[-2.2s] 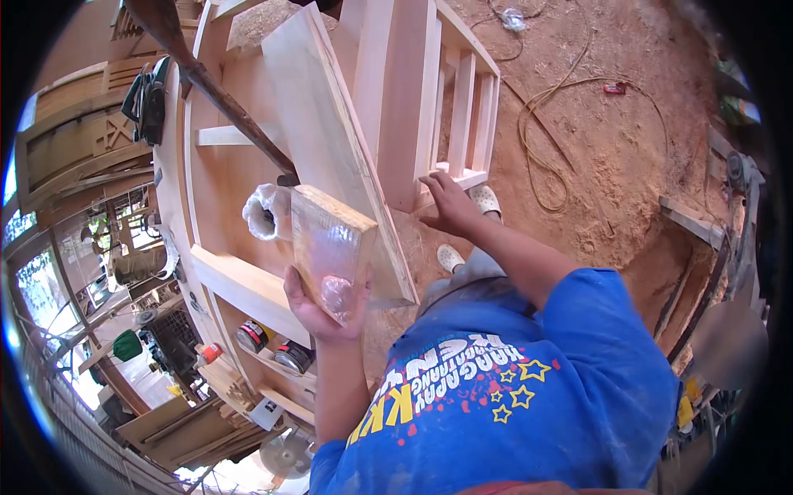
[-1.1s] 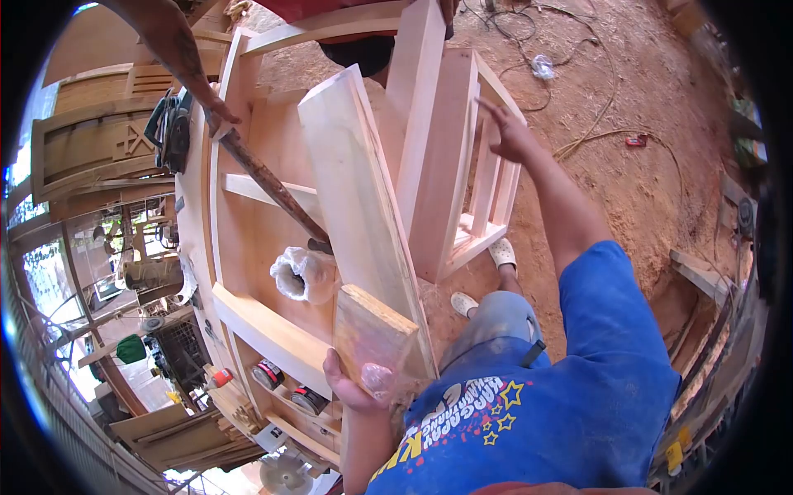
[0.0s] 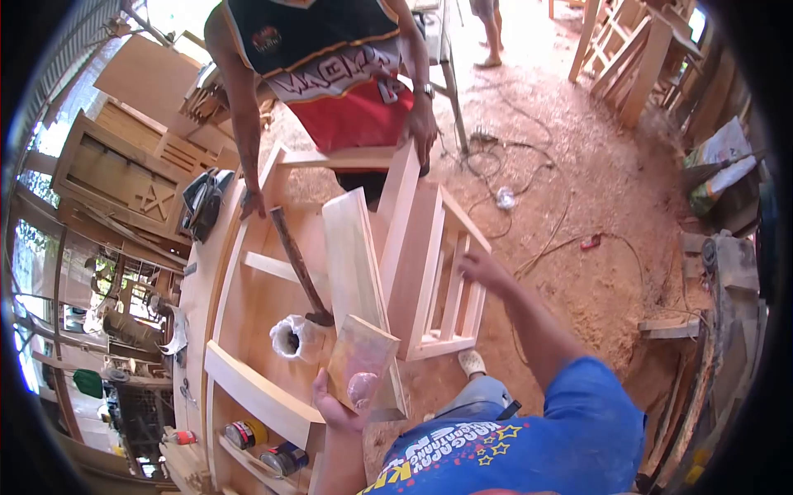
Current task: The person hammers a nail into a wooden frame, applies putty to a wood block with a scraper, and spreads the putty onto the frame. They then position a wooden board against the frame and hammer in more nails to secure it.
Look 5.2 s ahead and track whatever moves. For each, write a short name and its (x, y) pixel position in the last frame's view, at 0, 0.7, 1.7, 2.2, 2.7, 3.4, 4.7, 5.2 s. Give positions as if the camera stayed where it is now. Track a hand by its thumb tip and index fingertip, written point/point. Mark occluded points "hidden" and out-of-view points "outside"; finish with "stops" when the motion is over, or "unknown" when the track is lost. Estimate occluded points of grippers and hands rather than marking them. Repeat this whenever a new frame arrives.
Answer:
small wood block with pink putty: (362, 363) (361, 434) (234, 468) (222, 477) (229, 479) (239, 475) (276, 426) (276, 426)
flat metal scraper: hidden hidden (282, 452) (242, 491) outside outside (471, 322) (451, 296)
long pale wooden board: (356, 278) (356, 278) (356, 278) (356, 278) (356, 278) (356, 278) (356, 278) (366, 292)
left hand: (319, 370)/(342, 351) (312, 435)/(343, 423) (217, 480)/(221, 458) (215, 489)/(215, 472) (224, 492)/(223, 475) (227, 487)/(230, 461) (307, 411)/(295, 400) (380, 304)/(334, 282)
right hand: (456, 264)/(455, 265) (383, 395)/(371, 396) (290, 456)/(277, 450) outside outside (300, 493)/outside (489, 329)/(461, 285) (468, 299)/(450, 258)

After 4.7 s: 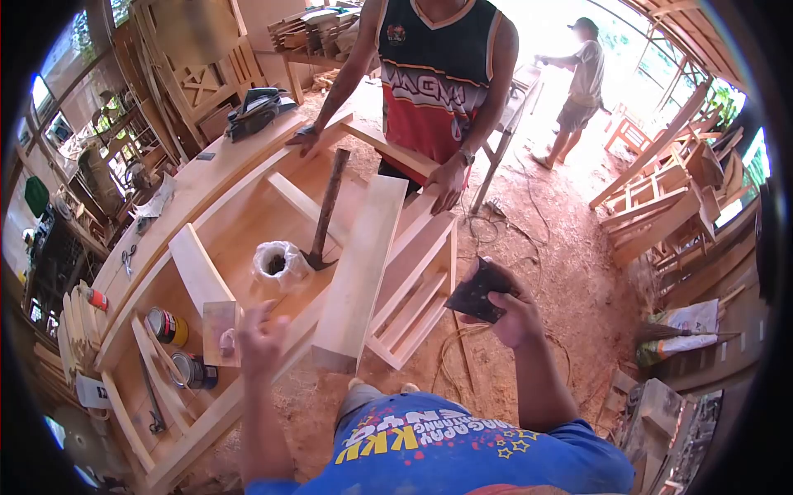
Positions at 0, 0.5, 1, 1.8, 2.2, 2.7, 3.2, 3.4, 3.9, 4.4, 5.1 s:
small wood block with pink putty: (223, 333) (223, 333) (223, 333) (223, 333) (223, 333) (223, 333) (223, 333) (223, 333) (224, 341) (221, 267) (321, 194)
flat metal scraper: (481, 291) (465, 275) (467, 194) (411, 162) (403, 165) (261, 197) (213, 458) (229, 252) (330, 175) (320, 201) (347, 192)
long pale wooden board: (361, 270) (370, 256) (368, 247) (374, 243) (373, 244) (362, 271) (362, 292) stops
left hand: (283, 319)/(272, 306) (392, 264)/(361, 231) (389, 259)/(362, 222) (385, 257)/(366, 219) (384, 254)/(365, 219) (388, 260)/(359, 229) (314, 310)/(293, 307) (255, 360)/(247, 361) (201, 358)/(210, 360) (191, 281)/(199, 276) (287, 183)/(299, 194)
right hand: (494, 298)/(484, 264) (479, 279)/(476, 250) (476, 197)/(459, 177) (415, 162)/(405, 157) (407, 163)/(396, 163) (274, 198)/(239, 197) (214, 422)/(182, 469) (237, 253)/(205, 267) (341, 178)/(319, 171) (329, 201)/(308, 199) (371, 198)/(347, 197)

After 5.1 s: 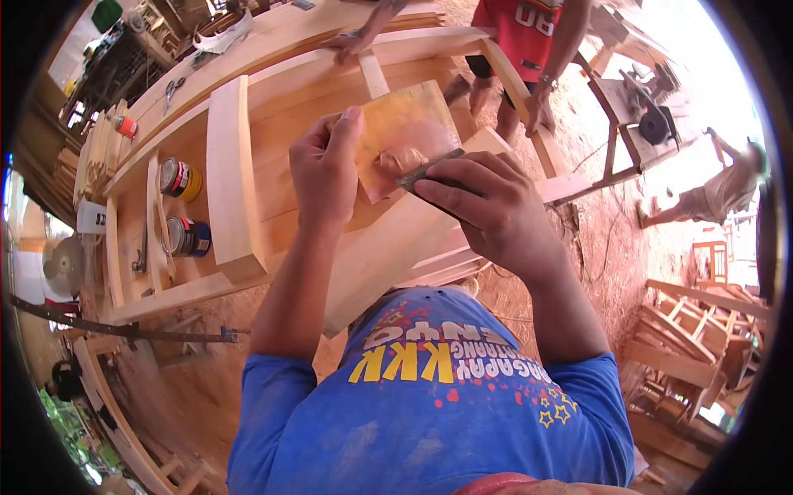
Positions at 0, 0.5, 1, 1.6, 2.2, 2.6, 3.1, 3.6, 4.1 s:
small wood block with pink putty: (400, 137) (462, 98) (497, 78) (495, 84) (490, 84) (489, 85) (488, 85) (487, 86) (494, 91)
flat metal scraper: (431, 176) (496, 209) (539, 144) (518, 138) (510, 133) (506, 131) (532, 143) (520, 142) (525, 148)
left hand: (350, 109)/(362, 130) (423, 66)/(427, 72) (462, 52)/(474, 49) (457, 59)/(469, 61) (448, 57)/(464, 57) (447, 56)/(467, 56) (452, 55)/(467, 57) (454, 58)/(469, 60) (454, 57)/(474, 59)
right hand: (461, 204)/(426, 187) (516, 213)/(500, 199) (543, 148)/(537, 133) (521, 133)/(517, 118) (514, 132)/(507, 125) (513, 132)/(502, 126) (539, 145)/(528, 136) (531, 147)/(518, 142) (534, 150)/(521, 146)

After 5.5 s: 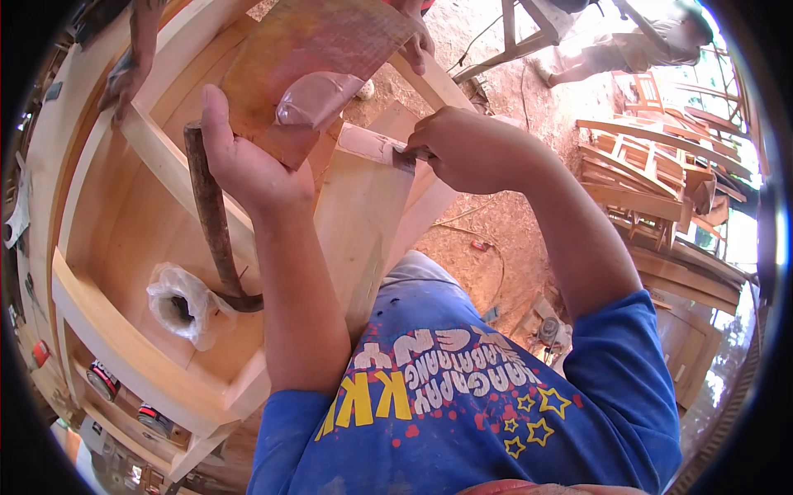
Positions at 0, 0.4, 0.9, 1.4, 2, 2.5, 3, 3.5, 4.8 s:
flat metal scraper: (415, 152) (427, 138) (415, 160) (401, 146) (402, 94) (384, 120) (397, 143) (420, 105) (444, 149)
right hand: (439, 157)/(419, 156) (455, 145)/(428, 137) (435, 162)/(403, 159) (426, 148)/(397, 141) (412, 104)/(385, 92) (404, 126)/(368, 119) (448, 145)/(405, 141) (448, 110)/(408, 109) (465, 149)/(432, 145)

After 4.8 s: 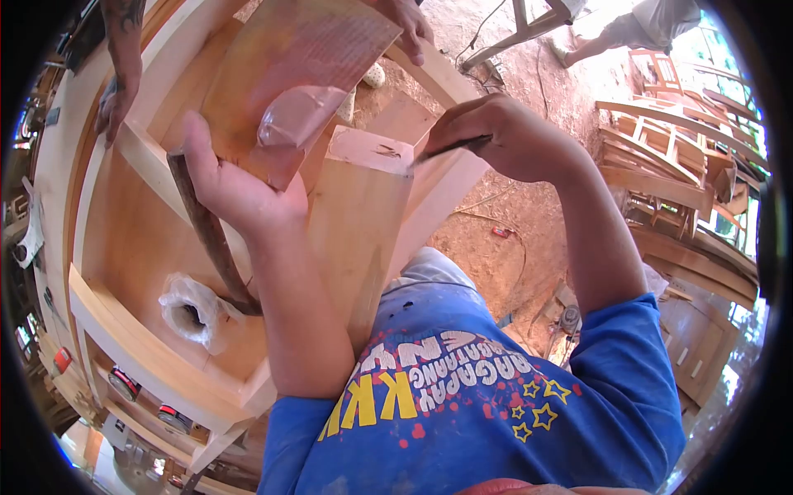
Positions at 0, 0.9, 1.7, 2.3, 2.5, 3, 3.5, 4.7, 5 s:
small wood block with pink putty: (295, 82) (280, 89) (233, 92) (246, 95) (252, 91) (255, 85) (254, 90) (261, 92) (265, 90)
flat metal scraper: (446, 148) (409, 121) (350, 150) (367, 131) (361, 140) (389, 137) (407, 135) (447, 169) (431, 143)
left hand: (185, 116)/(210, 78) (173, 123)/(214, 74) (142, 157)/(163, 98) (140, 157)/(165, 98) (145, 152)/(166, 96) (142, 151)/(166, 94) (147, 147)/(168, 94) (154, 143)/(171, 95) (155, 140)/(174, 92)
right hand: (470, 147)/(432, 146) (424, 122)/(405, 97) (327, 138)/(304, 108) (364, 126)/(352, 112) (352, 136)/(341, 124) (411, 139)/(375, 126) (429, 144)/(393, 120) (472, 177)/(434, 160) (441, 146)/(423, 137)

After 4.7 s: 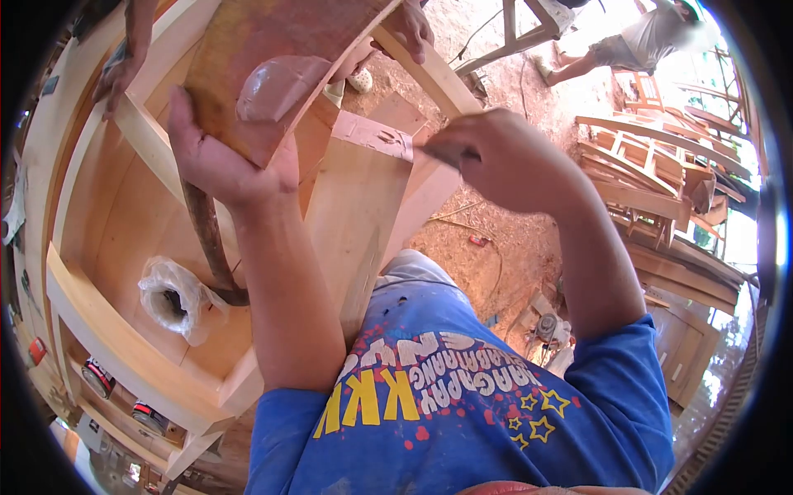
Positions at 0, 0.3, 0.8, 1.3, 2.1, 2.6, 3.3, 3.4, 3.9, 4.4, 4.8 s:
small wood block with pink putty: (283, 62) (286, 61) (287, 61) (296, 59) (302, 50) (450, 163) (568, 205) (572, 197) (596, 135) (571, 67) (537, 187)
flat metal scraper: (446, 152) (430, 130) (431, 147) (402, 136) (430, 184) (516, 214) (580, 255) (579, 249) (603, 197) (599, 145) (570, 236)
long pale wooden board: (351, 225) (351, 225) (351, 225) (351, 225) (351, 225) (351, 225) (320, 305) (325, 313) outside (292, 385) (293, 363)
left hand: (170, 94)/(193, 52) (172, 91)/(196, 51) (175, 89)/(196, 48) (177, 92)/(203, 48) (184, 82)/(210, 38) (357, 101)/(387, 91) (348, 235)/(307, 221) (358, 245)/(316, 234) unknown
right hand: (470, 160)/(434, 144) (439, 133)/(422, 125) (459, 153)/(418, 139) (433, 147)/(399, 136) (460, 192)/(435, 168) (544, 204)/(517, 179) (598, 258)/(590, 220) (597, 252)/(590, 216) (619, 203)/(612, 168) (619, 152)/(601, 120) (608, 236)/(577, 177)

